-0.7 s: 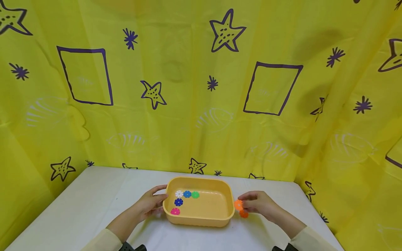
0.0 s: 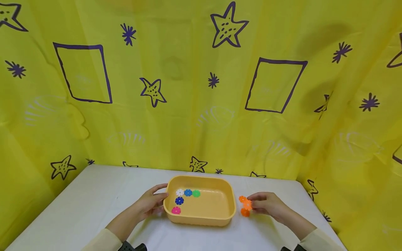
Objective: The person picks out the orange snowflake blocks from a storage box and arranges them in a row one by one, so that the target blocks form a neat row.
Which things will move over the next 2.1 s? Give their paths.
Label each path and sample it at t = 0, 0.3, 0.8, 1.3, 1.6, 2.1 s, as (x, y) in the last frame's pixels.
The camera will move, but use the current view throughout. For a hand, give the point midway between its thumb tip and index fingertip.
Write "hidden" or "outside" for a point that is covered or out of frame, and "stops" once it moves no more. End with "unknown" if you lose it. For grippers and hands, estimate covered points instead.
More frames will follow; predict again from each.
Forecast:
orange snowflake block: (248, 205) (250, 206) (252, 207) (254, 210) stops
right hand: (251, 204) (254, 205) (256, 208) (257, 210) stops

